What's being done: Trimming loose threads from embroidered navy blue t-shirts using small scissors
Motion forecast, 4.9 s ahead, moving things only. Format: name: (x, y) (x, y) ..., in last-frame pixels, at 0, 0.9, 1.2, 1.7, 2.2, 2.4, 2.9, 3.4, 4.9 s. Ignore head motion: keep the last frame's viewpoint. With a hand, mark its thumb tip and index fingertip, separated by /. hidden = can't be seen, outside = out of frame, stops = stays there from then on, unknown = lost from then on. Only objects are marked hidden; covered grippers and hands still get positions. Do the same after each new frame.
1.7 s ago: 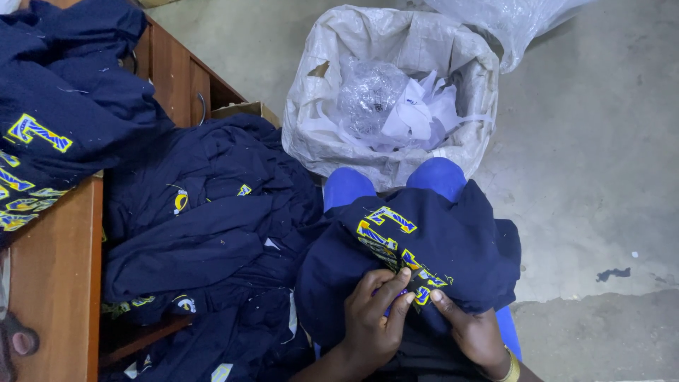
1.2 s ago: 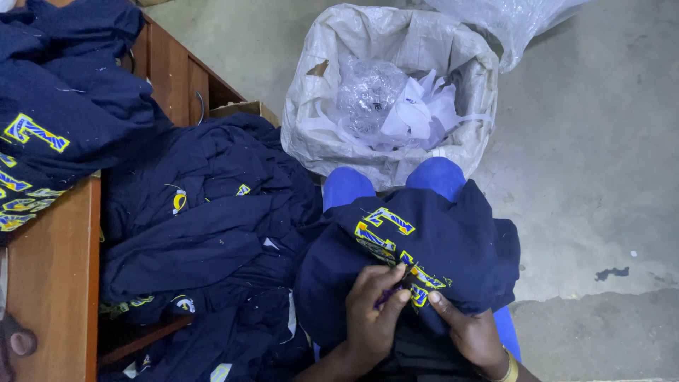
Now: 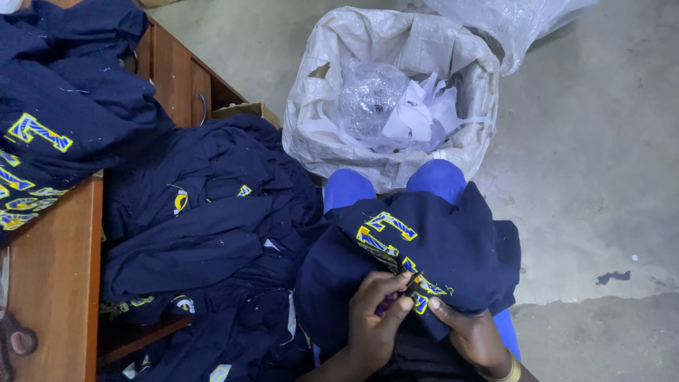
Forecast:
small purple thread snips: (396, 296) (394, 293) (391, 294) (394, 281) (392, 280) (391, 279) (395, 294) (395, 294) (400, 288)
left hand: (409, 299)/(409, 276) (407, 294)/(406, 273) (411, 293)/(407, 270) (407, 289)/(412, 266) (402, 285)/(408, 265) (400, 286)/(410, 266) (414, 301)/(413, 277) (406, 278)/(411, 274) (405, 290)/(405, 263)
right hand: (439, 312)/(426, 297) (444, 313)/(427, 301) (432, 305)/(427, 280) (435, 305)/(428, 278) (437, 308)/(428, 283) (444, 311)/(431, 295) (431, 303)/(426, 275) (427, 302)/(424, 277) (435, 295)/(429, 272)

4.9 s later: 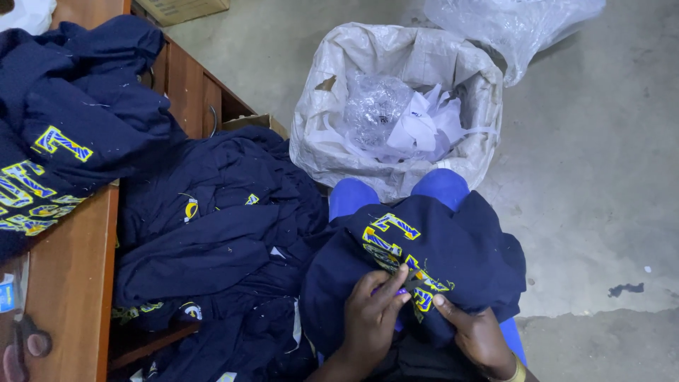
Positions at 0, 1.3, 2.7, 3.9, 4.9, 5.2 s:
navy embroidered t-shirt: (417, 264) (413, 266) (416, 265) (432, 258) stops
small purple thread snips: (400, 291) (397, 290) (396, 280) (424, 273) stops
left hand: (406, 293)/(405, 267) (401, 294)/(407, 273) (405, 283)/(409, 255) (438, 284)/(447, 261) (437, 286)/(446, 274) (439, 284)/(447, 270)
right hand: (437, 299)/(430, 277) (442, 312)/(432, 288) (440, 298)/(433, 275) (482, 259)/(472, 249) (469, 264)/(465, 238) (469, 283)/(470, 249)

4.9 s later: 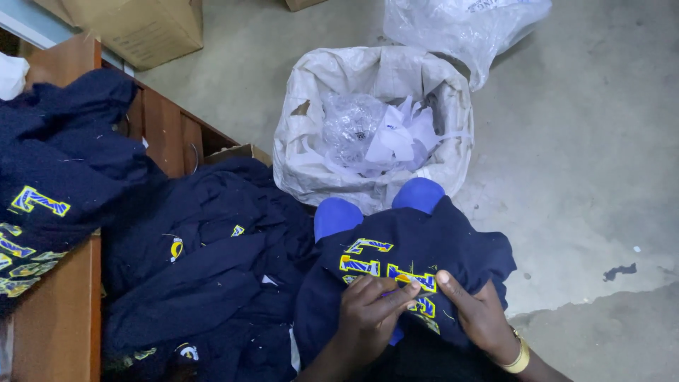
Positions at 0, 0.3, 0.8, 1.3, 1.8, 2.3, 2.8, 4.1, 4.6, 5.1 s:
small purple thread snips: (396, 296) (394, 292) (371, 285) (381, 288) (368, 290) (380, 295) (381, 294) (383, 293) (385, 295) (389, 300)
left hand: (411, 298)/(416, 286) (413, 296)/(415, 282) (387, 290)/(385, 272) (397, 295)/(394, 277) (385, 289)/(381, 277) (388, 296)/(382, 276) (393, 290)/(388, 274) (402, 299)/(399, 289) (403, 297)/(398, 282) (409, 299)/(405, 290)
right hand: (439, 273)/(435, 247) (443, 291)/(440, 258) (461, 259)/(429, 263) (467, 252)/(430, 258) (472, 270)/(439, 265) (447, 322)/(444, 303) (443, 308)/(436, 285) (468, 286)/(462, 276) (470, 267)/(435, 269) (468, 268)/(433, 271)

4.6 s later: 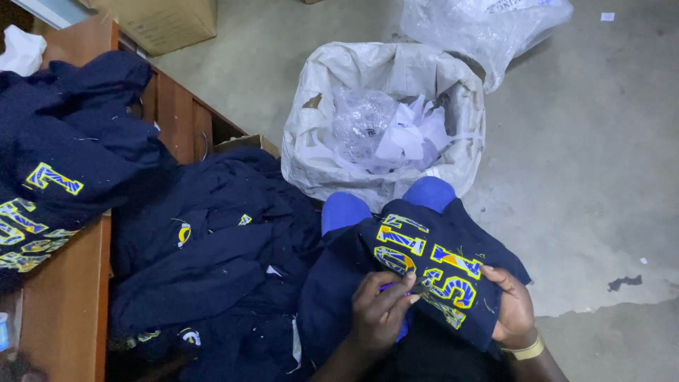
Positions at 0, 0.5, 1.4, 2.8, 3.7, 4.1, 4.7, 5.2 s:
small purple thread snips: (398, 289) (402, 293) (400, 289) (408, 280) (400, 279) (411, 289) (415, 291) (423, 292)
left hand: (416, 292)/(412, 276) (422, 294)/(419, 284) (412, 289)/(414, 279) (419, 280)/(414, 264) (411, 279)/(415, 269) (425, 293)/(424, 276) (424, 292)/(417, 276) (428, 296)/(425, 277)
right hand: (483, 266)/(446, 266) (480, 267)/(444, 268) (481, 271)/(445, 272) (465, 314)/(463, 290) (473, 314)/(466, 294) (475, 273)/(475, 255) (468, 280)/(477, 255) (465, 278)/(471, 253)

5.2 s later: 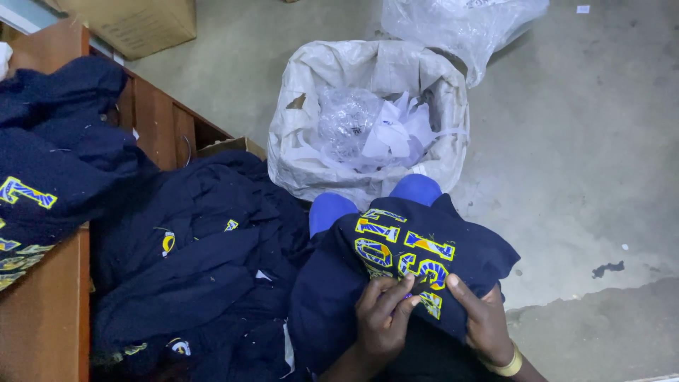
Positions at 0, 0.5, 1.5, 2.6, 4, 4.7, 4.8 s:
small purple thread snips: (408, 293) (393, 287) (391, 285) (398, 289) (397, 289) (410, 306) (421, 310)
left hand: (414, 297)/(410, 278) (413, 291)/(407, 277) (408, 291)/(408, 276) (413, 294)/(417, 291) (412, 294)/(411, 280) (423, 307)/(420, 285) (431, 312)/(423, 292)
right hand: (450, 277)/(456, 250) (445, 279)/(446, 253) (444, 286)/(450, 253) (441, 285)/(435, 260) (438, 280)/(433, 250) (448, 270)/(445, 247) (451, 265)/(444, 249)

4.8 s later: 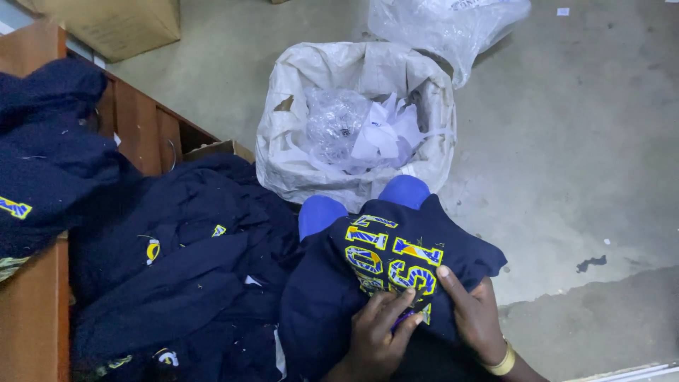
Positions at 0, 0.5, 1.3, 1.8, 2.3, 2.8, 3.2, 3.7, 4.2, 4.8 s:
small purple thread snips: (411, 312) (414, 313) (407, 308) (400, 313) (403, 308) (402, 309) (401, 310) (396, 305) (370, 283) (373, 284)
left hand: (420, 314)/(412, 294) (424, 318)/(413, 296) (417, 309)/(405, 291) (412, 311)/(402, 290) (414, 312)/(402, 291) (415, 311)/(402, 291) (410, 313)/(398, 293) (408, 304)/(397, 284) (382, 284)/(383, 270) (376, 286)/(377, 271)
right hand: (439, 266)/(432, 250) (443, 264)/(434, 254) (438, 269)/(437, 251) (451, 257)/(447, 239) (447, 261)/(445, 244) (442, 267)/(449, 247) (451, 264)/(451, 250) (436, 291)/(428, 258) (451, 296)/(438, 274) (454, 291)/(439, 270)

